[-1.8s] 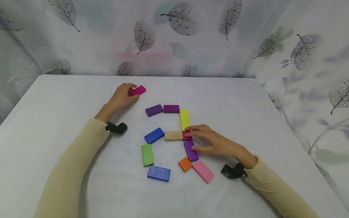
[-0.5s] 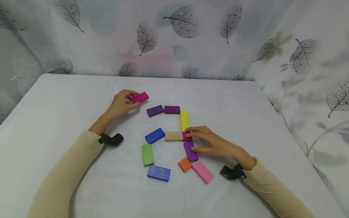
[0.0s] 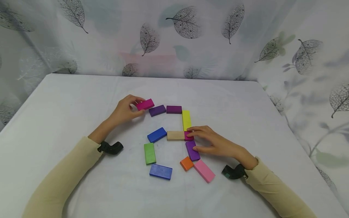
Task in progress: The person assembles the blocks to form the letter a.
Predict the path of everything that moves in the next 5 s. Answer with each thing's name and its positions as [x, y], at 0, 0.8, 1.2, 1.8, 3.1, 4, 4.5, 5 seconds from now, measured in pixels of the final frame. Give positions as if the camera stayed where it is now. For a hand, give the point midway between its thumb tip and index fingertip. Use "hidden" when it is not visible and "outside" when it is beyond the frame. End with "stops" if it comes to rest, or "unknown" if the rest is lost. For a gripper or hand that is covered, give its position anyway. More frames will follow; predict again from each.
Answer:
magenta rectangular block: [145, 105] [155, 118] [162, 127] [172, 146] [182, 184] [180, 180] stops
left hand: [145, 106] [155, 119] [163, 128] [174, 146] [184, 183] [183, 180] [187, 180] [184, 180]

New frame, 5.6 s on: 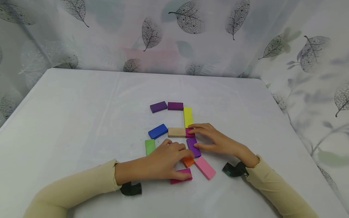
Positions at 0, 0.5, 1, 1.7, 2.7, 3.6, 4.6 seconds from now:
small orange square block: [188, 162] [188, 160] [187, 161] [197, 172] stops
left hand: [193, 166] [193, 161] [191, 163] [201, 174] [198, 174] [174, 180] [174, 178]

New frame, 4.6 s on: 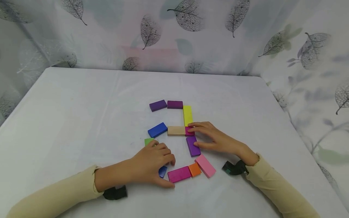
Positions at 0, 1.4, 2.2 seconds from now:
lighter blue rectangular block: [162, 171] hidden [155, 169]
left hand: [174, 176] [191, 179] [157, 137]

